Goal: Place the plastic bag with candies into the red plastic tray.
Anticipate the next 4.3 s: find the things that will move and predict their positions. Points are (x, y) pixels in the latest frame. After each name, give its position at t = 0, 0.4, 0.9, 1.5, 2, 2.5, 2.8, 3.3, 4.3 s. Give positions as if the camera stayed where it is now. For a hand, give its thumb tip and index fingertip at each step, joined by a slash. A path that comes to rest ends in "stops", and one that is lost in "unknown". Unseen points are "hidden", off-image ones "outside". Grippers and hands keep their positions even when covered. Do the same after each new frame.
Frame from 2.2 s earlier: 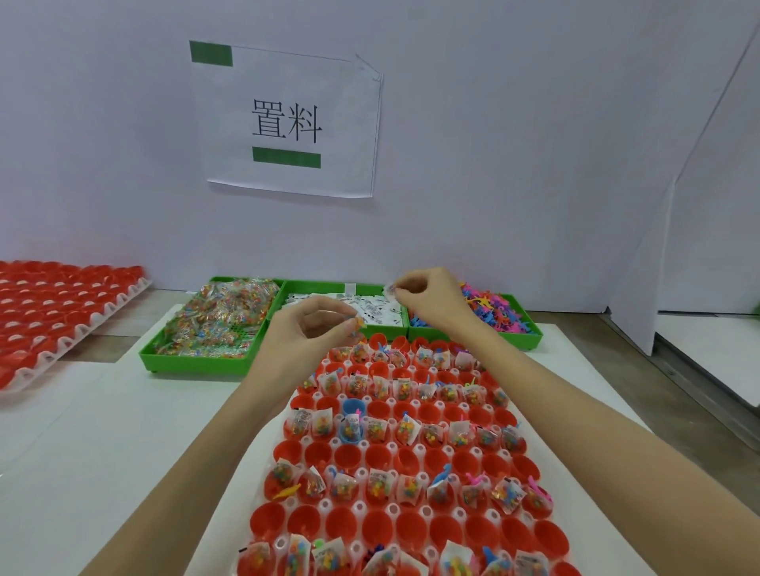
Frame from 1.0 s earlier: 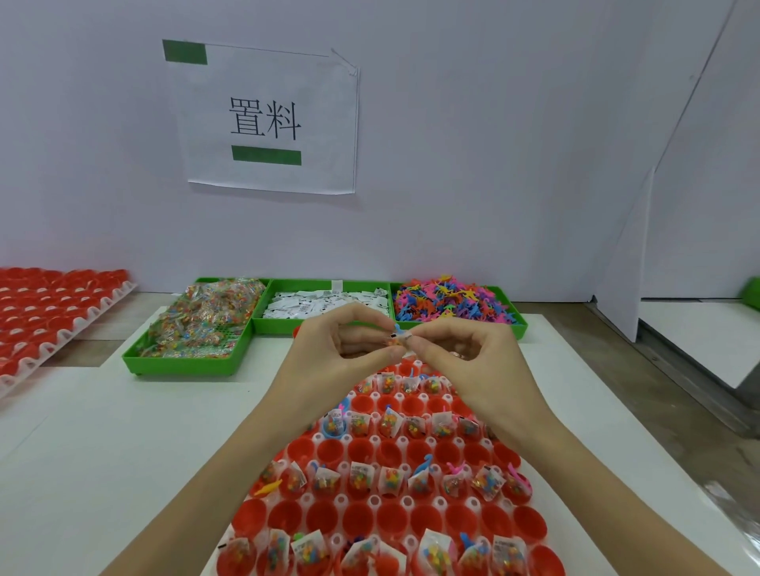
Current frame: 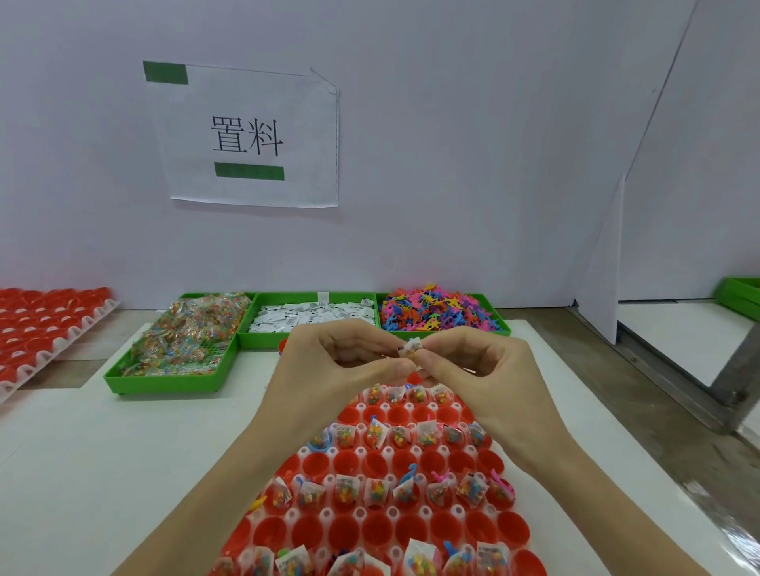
small clear candy bag: (410, 352) (504, 446) (546, 554) (539, 556) (534, 568) (534, 570) (538, 565) (533, 562) (530, 562)
small white paper slip: (412, 346) (510, 443) (551, 552) hidden hidden hidden hidden hidden hidden
left hand: (410, 369)/(404, 347) (499, 457)/(493, 434) outside/(549, 555) outside/(536, 543) outside/(540, 503) outside/(538, 498) (548, 575)/(542, 497) outside/(540, 510) outside/(541, 528)
right hand: (421, 353)/(417, 346) (518, 470)/(509, 440) (551, 560)/(552, 548) (552, 571)/(538, 557) outside/(533, 565) outside/(522, 563) outside/(539, 572) (544, 574)/(554, 573) (559, 540)/(562, 558)

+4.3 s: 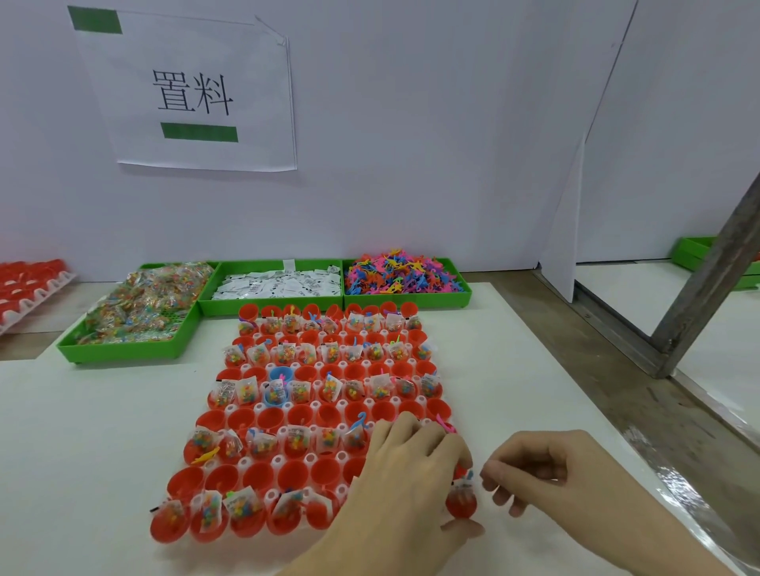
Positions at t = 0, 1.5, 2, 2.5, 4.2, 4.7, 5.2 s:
red plastic tray filled with candy bags: (321, 400) (406, 423) (563, 455) hidden hidden hidden hidden
left hand: (495, 533)/(474, 461) (282, 424)/(289, 434) (435, 451)/(427, 434) unknown
right hand: (488, 470)/(488, 484) (534, 418)/(523, 427) (693, 456)/(680, 467) unknown

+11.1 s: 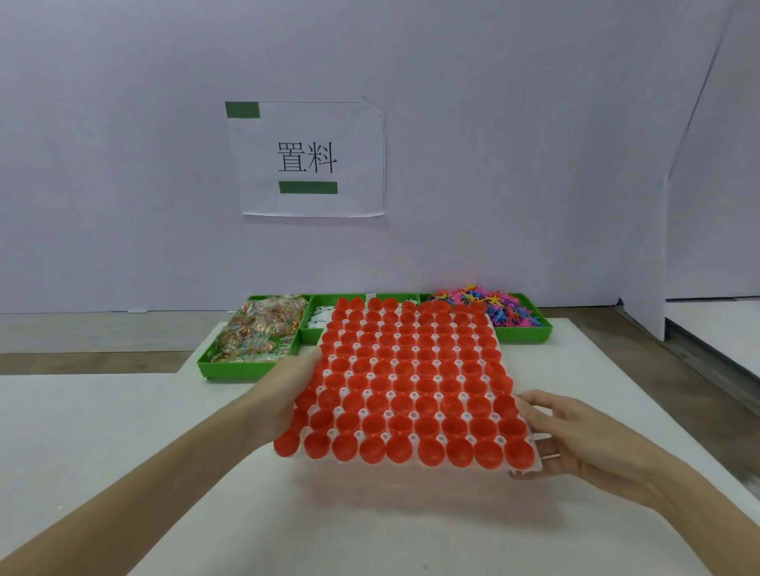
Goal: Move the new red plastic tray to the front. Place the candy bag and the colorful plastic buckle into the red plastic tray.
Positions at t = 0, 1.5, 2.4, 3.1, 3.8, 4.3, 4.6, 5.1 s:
red plastic tray of empty cups: (410, 374) (409, 417) stops
small clear candy bag: hidden hidden (313, 326) (326, 336) (328, 343) (327, 342) (327, 342) (341, 334)
small white paper slip: hidden hidden hidden hidden hidden hidden (385, 313) (400, 304)
left hand: (328, 347)/(346, 374) (280, 326)/(284, 322) (313, 331)/(315, 325) (326, 341)/(321, 337) (328, 347)/(325, 343) (328, 346)/(324, 341) (328, 345)/(323, 342) (339, 333)/(336, 326)
right hand: (509, 400)/(493, 411) (461, 334)/(474, 356) (428, 316)/(423, 332) (378, 323)/(386, 324) (398, 316)/(401, 320) (390, 314)/(391, 316) (382, 311)/(391, 314) (400, 305)/(400, 304)

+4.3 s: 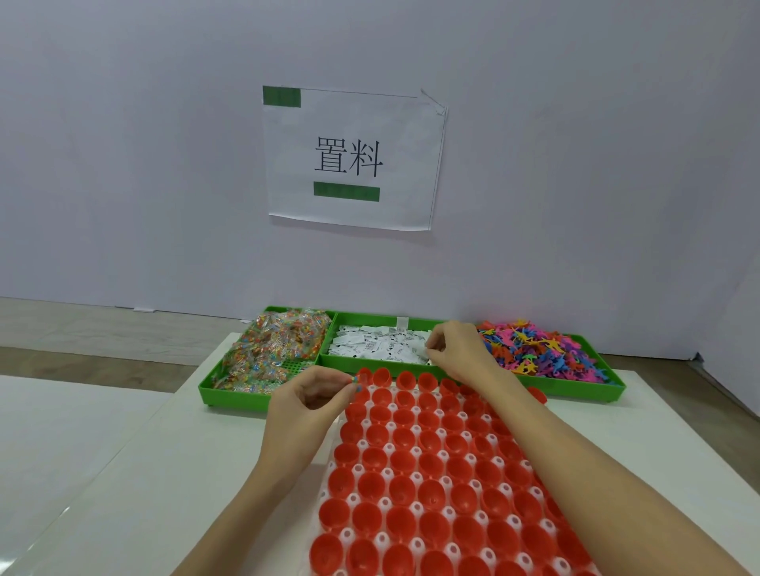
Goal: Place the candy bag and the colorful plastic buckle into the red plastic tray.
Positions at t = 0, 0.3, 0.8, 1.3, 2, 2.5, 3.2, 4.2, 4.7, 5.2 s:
small clear candy bag: (356, 385) (356, 385) (378, 382) (427, 418) (405, 408) (398, 405) (426, 431) (363, 366) (366, 371) (358, 384)
small white paper slip: hidden (423, 347) (452, 348) (434, 412) (408, 415) (402, 410) (429, 438) (363, 368) (366, 373) (358, 387)
small blue plastic buckle: hidden hidden hidden hidden hidden hidden (436, 416) (368, 356) (370, 359) (359, 373)
left hand: (357, 390)/(352, 383) (357, 388)/(351, 384) (376, 382)/(373, 371) (425, 425)/(426, 397) (406, 417)/(405, 406) (401, 413)/(398, 401) (429, 438)/(431, 421) (355, 385)/(361, 378) (353, 385)/(357, 382) (357, 386)/(360, 373)
right hand: (428, 348)/(428, 350) (418, 344)/(429, 349) (452, 349)/(451, 348) (447, 413)/(439, 405) (509, 332)/(500, 329) (488, 343)/(492, 344) (441, 431)/(440, 417) (368, 361)/(369, 356) (372, 367)/(372, 363) (359, 379)/(359, 376)

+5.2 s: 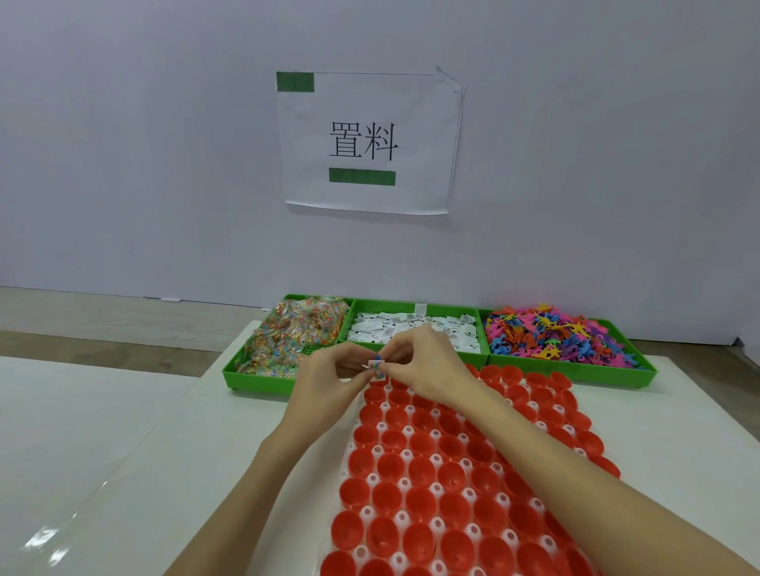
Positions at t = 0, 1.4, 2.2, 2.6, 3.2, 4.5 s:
left hand: (376, 370)/(379, 357) (371, 378)/(376, 373) (376, 373)/(375, 360) (345, 359)/(351, 349) (307, 342)/(320, 325) (315, 335)/(317, 329)
right hand: (378, 363)/(377, 360) (383, 369)/(381, 363) (379, 365)/(383, 361) (515, 337)/(501, 343) (570, 370)/(555, 377) (556, 379)/(540, 387)

